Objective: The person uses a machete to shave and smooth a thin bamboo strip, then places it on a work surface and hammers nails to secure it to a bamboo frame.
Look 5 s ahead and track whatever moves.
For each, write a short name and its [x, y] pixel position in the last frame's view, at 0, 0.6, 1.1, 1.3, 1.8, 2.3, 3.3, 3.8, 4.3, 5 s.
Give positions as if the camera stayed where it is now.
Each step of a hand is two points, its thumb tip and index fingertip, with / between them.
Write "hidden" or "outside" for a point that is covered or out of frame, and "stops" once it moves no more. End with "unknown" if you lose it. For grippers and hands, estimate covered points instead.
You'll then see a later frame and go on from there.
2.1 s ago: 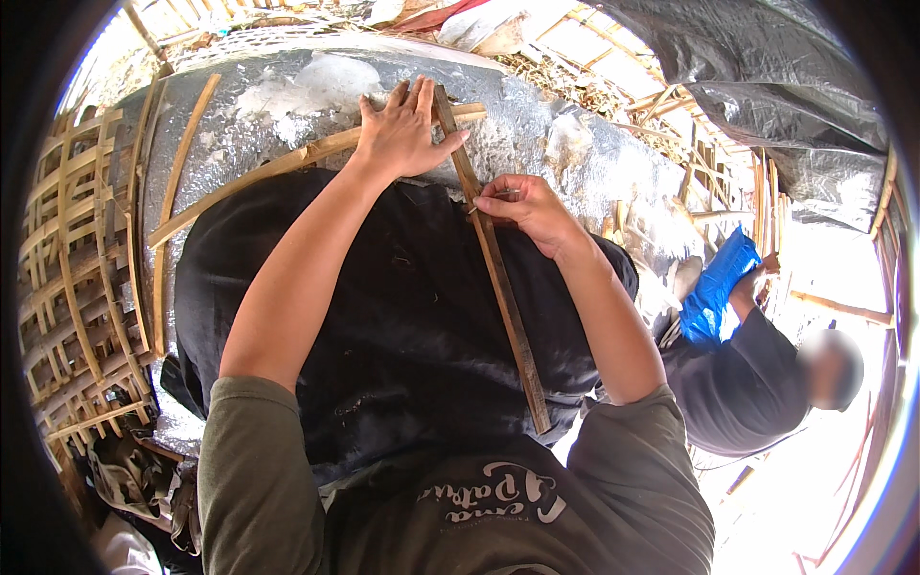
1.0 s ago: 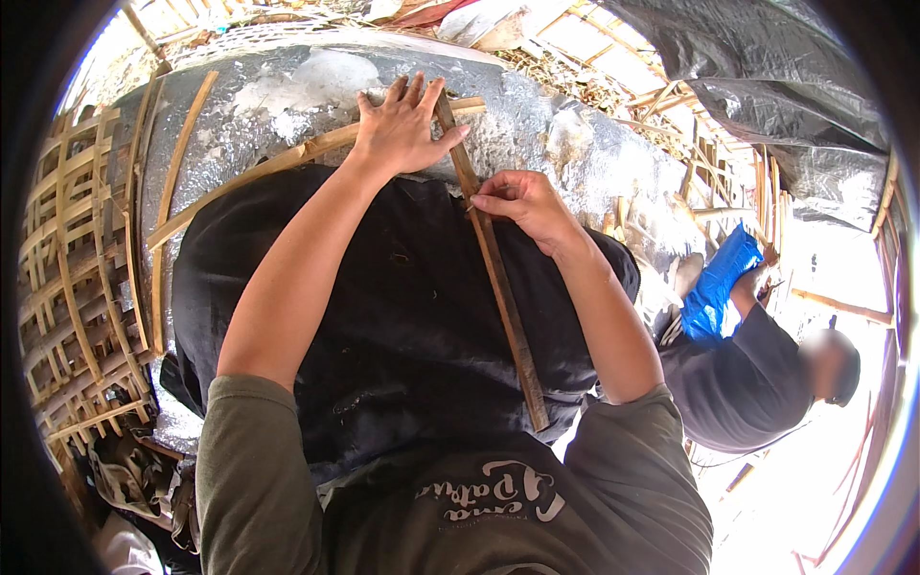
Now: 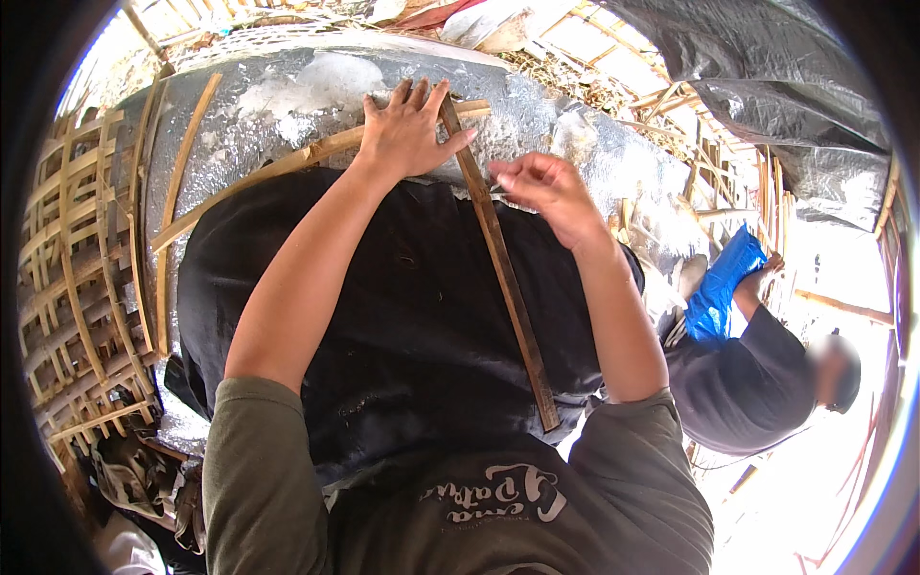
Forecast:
dark flat bamboo strip: [499, 259] [497, 257] [496, 254] [497, 253] [498, 253] [498, 255] [498, 254] [498, 260] [498, 297] [454, 149]
small metal nail: [494, 177] [451, 99] [452, 98] [451, 98] [449, 98] [448, 98] [449, 100] [447, 104] [448, 103] [424, 81]
left hand: [471, 135]/[441, 79] [461, 137]/[440, 81] [462, 138]/[441, 80] [465, 139]/[440, 79] [457, 138]/[441, 80] [456, 133]/[438, 78] [444, 108]/[442, 103] [442, 109]/[440, 105] [444, 104]/[438, 102] [433, 88]/[428, 77]
right hand: [503, 176]/[506, 176] [454, 101]/[464, 102] [455, 101]/[463, 102] [454, 102]/[461, 102] [456, 101]/[460, 99] [457, 101]/[458, 99] [461, 103]/[457, 102] [453, 140]/[468, 108] [465, 202]/[470, 156] [463, 203]/[467, 156]

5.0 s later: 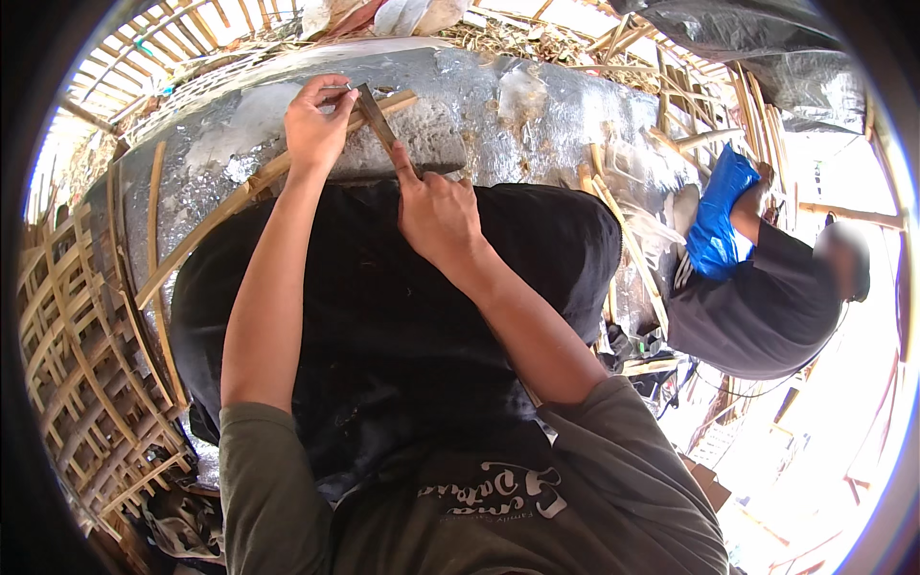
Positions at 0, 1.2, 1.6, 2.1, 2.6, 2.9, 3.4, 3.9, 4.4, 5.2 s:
dark flat bamboo strip: [391, 144] [390, 143] [389, 141] [389, 141] [385, 141] [475, 308] [432, 260] [410, 269] [413, 270] [423, 264]
small metal nail: [345, 88] [365, 101] [367, 101] [368, 100] [368, 101] [368, 101] [360, 102] stops
left hand: [355, 91]/[348, 83] [372, 100]/[363, 99] [372, 103]/[362, 100] [372, 101]/[361, 101] [369, 103]/[362, 103] [367, 102]/[359, 101] [358, 104]/[351, 99] [349, 105]/[340, 101] stops
right hand: [414, 193]/[405, 147] [411, 192]/[404, 147] [411, 193]/[404, 146] [413, 195]/[407, 145] [396, 202]/[403, 145] [395, 212]/[404, 144] [626, 235]/[637, 220] [627, 159]/[625, 156] [622, 158]/[615, 156] [619, 158]/[618, 155]

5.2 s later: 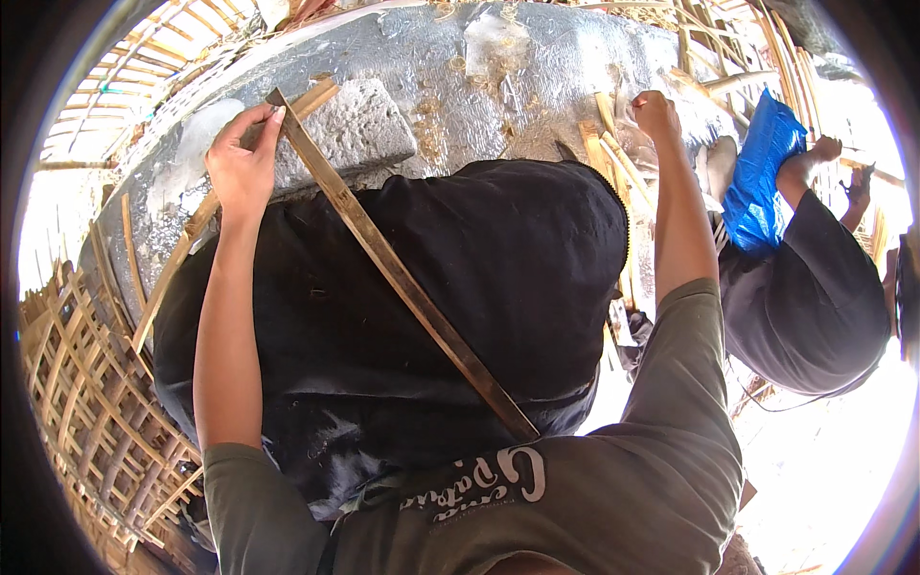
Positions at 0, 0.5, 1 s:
dark flat bamboo strip: [392, 270] [403, 259] [417, 250]
small metal nail: [631, 106] [514, 19] [294, 107]
left hand: [276, 114]/[267, 109] [288, 112]/[278, 113] [294, 110]/[292, 106]
right hand: [636, 105]/[634, 102] [520, 27]/[521, 18] [301, 106]/[292, 101]

